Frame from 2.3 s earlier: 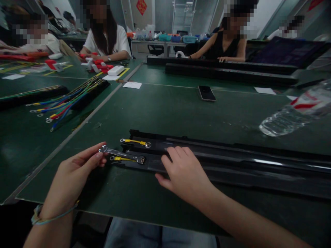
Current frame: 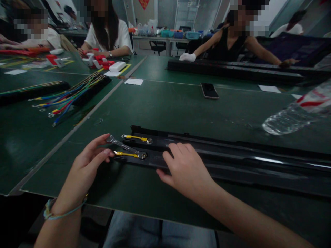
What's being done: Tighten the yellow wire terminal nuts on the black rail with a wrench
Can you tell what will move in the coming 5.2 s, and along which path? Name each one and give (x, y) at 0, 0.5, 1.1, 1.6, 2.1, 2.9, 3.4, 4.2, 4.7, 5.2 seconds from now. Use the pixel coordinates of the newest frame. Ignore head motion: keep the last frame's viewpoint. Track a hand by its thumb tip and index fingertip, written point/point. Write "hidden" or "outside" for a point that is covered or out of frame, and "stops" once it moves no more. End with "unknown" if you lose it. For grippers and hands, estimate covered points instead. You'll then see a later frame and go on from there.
silver combination wrench: (127, 147) (122, 157) (126, 147) (126, 147) (121, 155) (124, 149) (127, 147) (122, 153) (121, 154) (125, 148)
left hand: (110, 151)/(110, 136) (101, 153)/(105, 151) (108, 154)/(107, 135) (108, 154)/(108, 135) (99, 153)/(98, 153) (105, 152)/(105, 139) (111, 155)/(107, 135) (99, 152)/(99, 148) (98, 152)/(98, 151) (103, 153)/(103, 139)

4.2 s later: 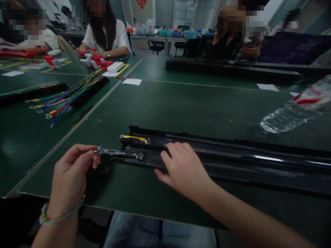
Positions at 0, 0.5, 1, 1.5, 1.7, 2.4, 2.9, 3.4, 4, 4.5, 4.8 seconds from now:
left hand: (96, 153)/(96, 149) (96, 152)/(96, 151) (101, 154)/(101, 139) (99, 153)/(101, 141) (97, 153)/(98, 146) (100, 151)/(99, 148) (106, 154)/(104, 137) (106, 152)/(104, 138) (98, 152)/(100, 146) (100, 150)/(100, 141) (104, 154)/(104, 137)

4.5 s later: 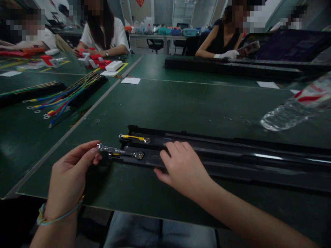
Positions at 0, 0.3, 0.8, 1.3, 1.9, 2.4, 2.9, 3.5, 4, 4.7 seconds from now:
silver combination wrench: (121, 151) (122, 148) (121, 150) (118, 154) (122, 149) (124, 147) (123, 148) (122, 151) (126, 146) (124, 147)
left hand: (99, 150)/(99, 141) (102, 154)/(102, 137) (100, 152)/(102, 140) (97, 154)/(100, 147) (103, 143)/(108, 137) (107, 138)/(115, 134) (100, 141)/(112, 135) (96, 152)/(103, 142) (107, 139)/(111, 132) (102, 141)/(108, 136)
right hand: (158, 168)/(164, 158) (158, 169)/(164, 159) (158, 168)/(164, 159) (158, 168)/(164, 159) (158, 168)/(164, 159) (158, 168)/(164, 158) (153, 180)/(147, 172) (142, 202)/(143, 200) (139, 186)/(131, 171) (154, 171)/(154, 128)

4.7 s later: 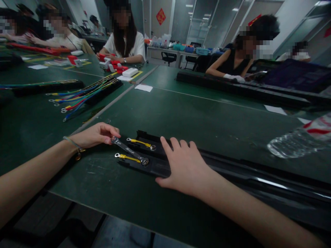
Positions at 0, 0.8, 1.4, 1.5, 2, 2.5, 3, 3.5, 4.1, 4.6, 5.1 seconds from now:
silver combination wrench: (130, 151) (132, 150) (126, 154) (125, 156) (127, 153) (130, 150) (125, 155) (131, 150) (124, 157) (131, 151) (125, 156)
left hand: (111, 141)/(118, 138) (114, 139)/(119, 135) (103, 152)/(109, 143) (100, 156)/(107, 145) (105, 149)/(110, 141) (113, 140)/(120, 137) (100, 153)/(108, 146) (113, 139)/(119, 135) (98, 158)/(105, 150) (114, 138)/(120, 136) (100, 155)/(107, 148)
right hand: (157, 180)/(163, 136) (156, 179)/(163, 151) stops

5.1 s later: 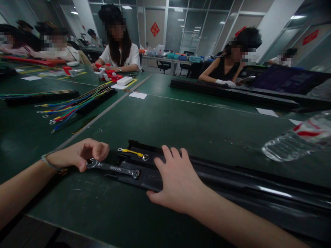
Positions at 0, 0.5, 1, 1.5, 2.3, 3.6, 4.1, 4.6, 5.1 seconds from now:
silver combination wrench: (114, 169) (115, 166) (120, 162) (112, 172) (122, 161) (121, 162) (120, 163) (113, 171) (122, 162)
left hand: (85, 170)/(94, 161) (91, 162)/(99, 158) (100, 153)/(106, 152) (81, 176)/(89, 166) (103, 151)/(110, 149) (102, 153)/(107, 151) (101, 154)/(106, 152) (81, 176)/(92, 166) (103, 153)/(109, 151)

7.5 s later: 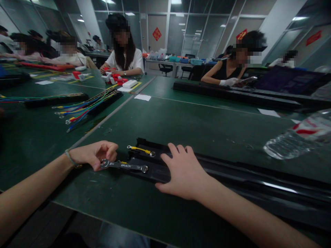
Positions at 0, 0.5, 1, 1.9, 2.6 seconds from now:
silver combination wrench: (124, 166) (132, 157) (128, 160) stops
left hand: (97, 170)/(106, 157) (116, 146)/(120, 144) (108, 154)/(111, 150) (109, 153)/(113, 150) (105, 157)/(111, 152)

